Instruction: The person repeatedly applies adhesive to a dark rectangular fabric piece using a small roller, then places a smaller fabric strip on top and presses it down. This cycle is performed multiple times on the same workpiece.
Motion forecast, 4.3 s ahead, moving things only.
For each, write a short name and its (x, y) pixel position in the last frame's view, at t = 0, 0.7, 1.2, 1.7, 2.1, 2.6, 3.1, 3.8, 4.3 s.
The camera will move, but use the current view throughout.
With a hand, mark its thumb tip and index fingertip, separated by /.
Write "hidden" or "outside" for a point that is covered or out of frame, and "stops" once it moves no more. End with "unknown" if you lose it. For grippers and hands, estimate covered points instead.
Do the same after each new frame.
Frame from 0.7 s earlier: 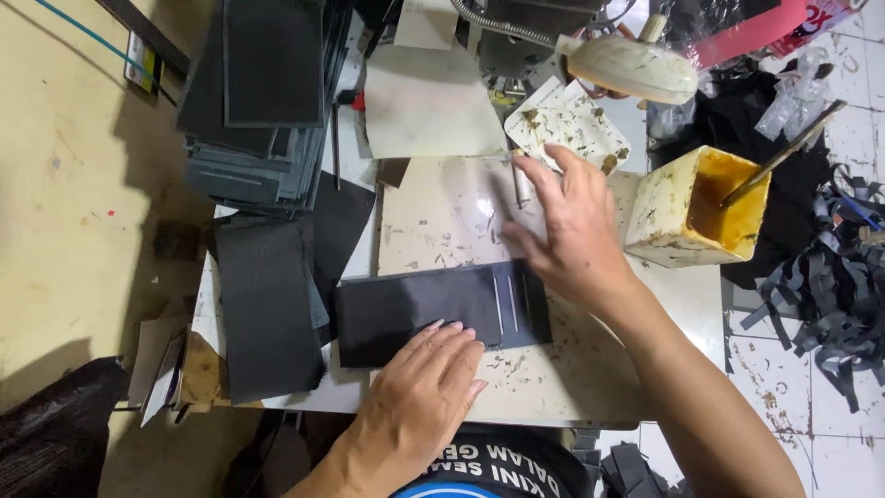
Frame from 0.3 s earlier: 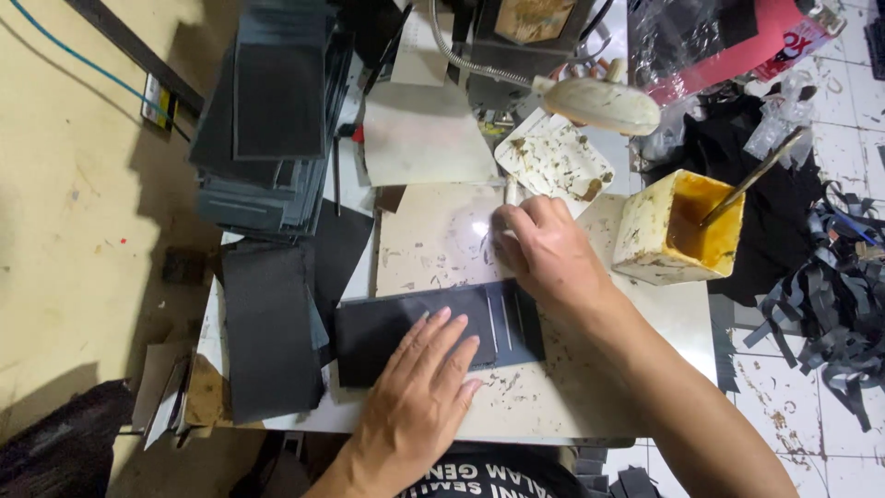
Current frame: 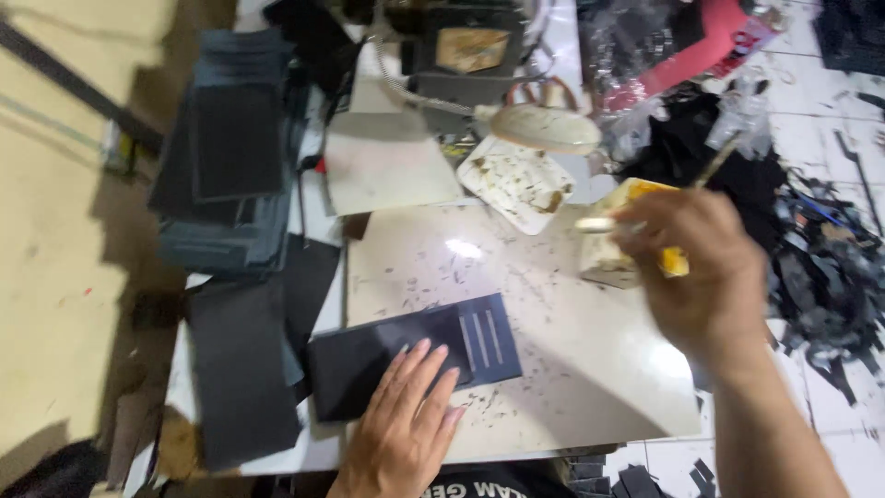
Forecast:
small white glue applicator stick: (606, 225) (651, 221) (678, 238) outside (637, 268) (489, 289) (489, 300) (489, 294) (493, 322)
left hand: (462, 411)/(453, 371) (453, 427)/(441, 387) (452, 424)/(439, 384) (455, 417)/(440, 378) (465, 410)/(449, 363) (466, 403)/(446, 358) (465, 399)/(448, 355) stops
right hand: (627, 244)/(620, 213) (649, 219)/(655, 207) (697, 224)/(690, 213) outside (663, 256)/(652, 238) (498, 283)/(490, 269) (497, 298)/(487, 284) (500, 298)/(489, 280) (504, 331)/(490, 313)

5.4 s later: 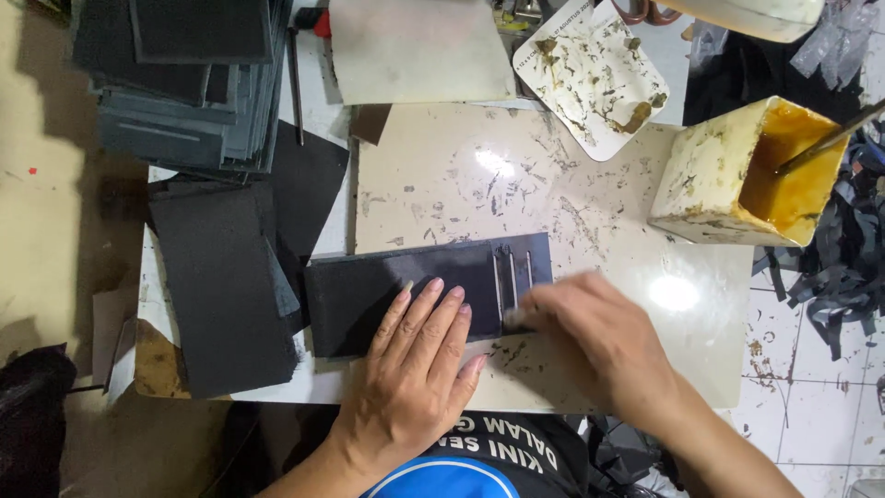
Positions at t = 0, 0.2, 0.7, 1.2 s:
small white glue applicator stick: (528, 317) (527, 296) (526, 267) (524, 254)
right hand: (540, 328)/(522, 292) (533, 309)/(527, 278) (532, 276)/(525, 254) (528, 262)/(521, 249)

